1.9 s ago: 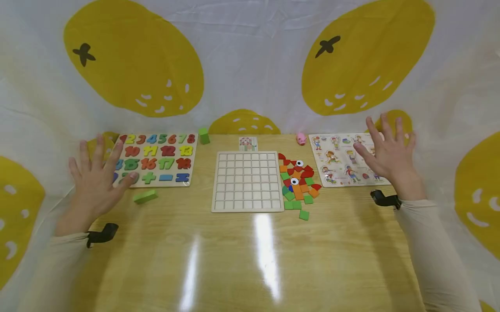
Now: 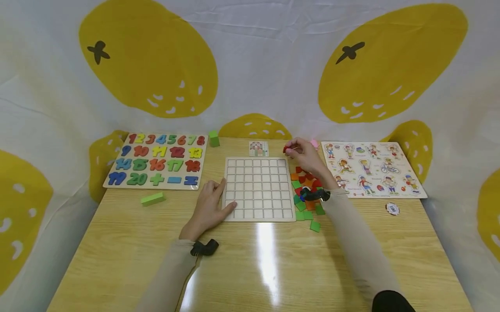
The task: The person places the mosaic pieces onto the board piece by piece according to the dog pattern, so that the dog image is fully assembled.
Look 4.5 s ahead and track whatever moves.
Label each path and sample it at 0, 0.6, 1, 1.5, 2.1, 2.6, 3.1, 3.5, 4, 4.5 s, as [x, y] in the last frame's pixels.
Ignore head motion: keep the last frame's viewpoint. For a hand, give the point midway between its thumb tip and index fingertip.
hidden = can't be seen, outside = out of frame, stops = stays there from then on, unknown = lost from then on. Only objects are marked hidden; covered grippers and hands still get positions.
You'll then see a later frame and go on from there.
red quarter-circle tile: [287, 149] [242, 162] stops
orange square tile: [295, 177] [295, 177] [295, 177] [295, 177] [296, 176] [295, 164] [255, 160] [249, 162] stops
right hand: [286, 149] [241, 160] [238, 161] [247, 159] [295, 175] [292, 161] [252, 161] [248, 163] [248, 162] [284, 159]

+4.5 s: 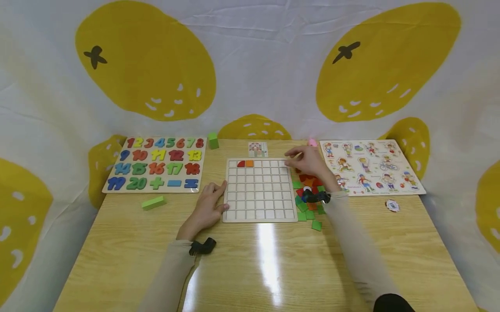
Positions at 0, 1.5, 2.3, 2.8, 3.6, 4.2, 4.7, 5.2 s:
red quarter-circle tile: [298, 171] [263, 160] [257, 163] stops
red quarter-circle tile: [321, 177] [321, 177] [321, 177] [320, 176] [319, 174] [293, 165] [263, 166] [241, 166]
right hand: [284, 160] [260, 161] [261, 161] [317, 168] [323, 174] [295, 164] [261, 167] [238, 168]

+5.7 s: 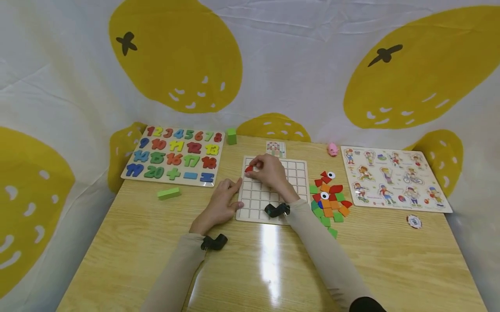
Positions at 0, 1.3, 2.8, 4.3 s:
green square tile: [315, 189] [315, 188] [249, 177] [248, 177]
red quarter-circle tile: [319, 182] [319, 182] [319, 182] [255, 179]
right hand: [247, 170] [314, 186] [253, 176] [253, 179]

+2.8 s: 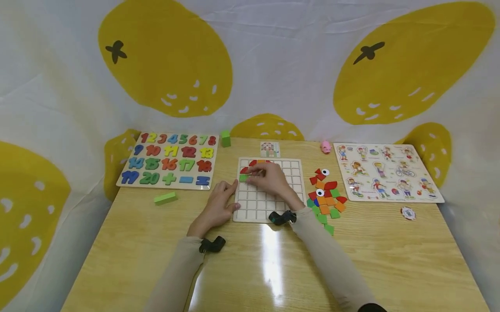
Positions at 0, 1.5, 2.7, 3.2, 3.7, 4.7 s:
red quarter-circle tile: [313, 180] [250, 180] [242, 185] stops
round eye tile: [326, 172] [326, 172] [326, 172] [326, 172] [326, 172] [285, 164]
right hand: [248, 177] [248, 180] [259, 179] [324, 170] [326, 173] [286, 161]

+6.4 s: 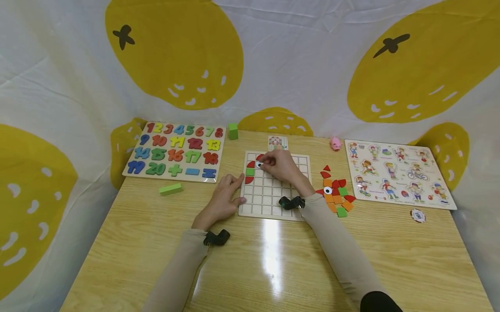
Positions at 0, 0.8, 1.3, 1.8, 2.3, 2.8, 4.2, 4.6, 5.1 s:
red triangle tile: [327, 168] [327, 169] [327, 169] [299, 157] [269, 166] stops
right hand: [260, 164] [317, 163] [327, 167] [301, 156] [270, 165] [267, 167] [326, 171] [329, 188] [327, 189]

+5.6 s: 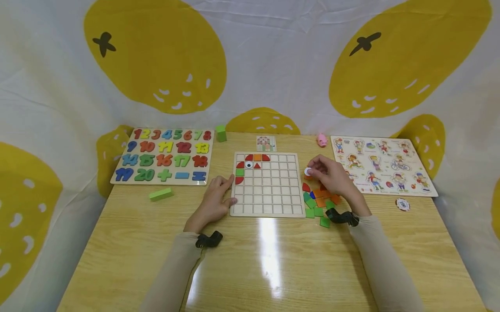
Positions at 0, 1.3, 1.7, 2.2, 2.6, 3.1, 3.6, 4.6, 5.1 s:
round eye tile: [308, 172] [265, 164] stops
right hand: [309, 171] [265, 163] [265, 166] [264, 165] [265, 165] [266, 166] [293, 157] [317, 167] [316, 177]

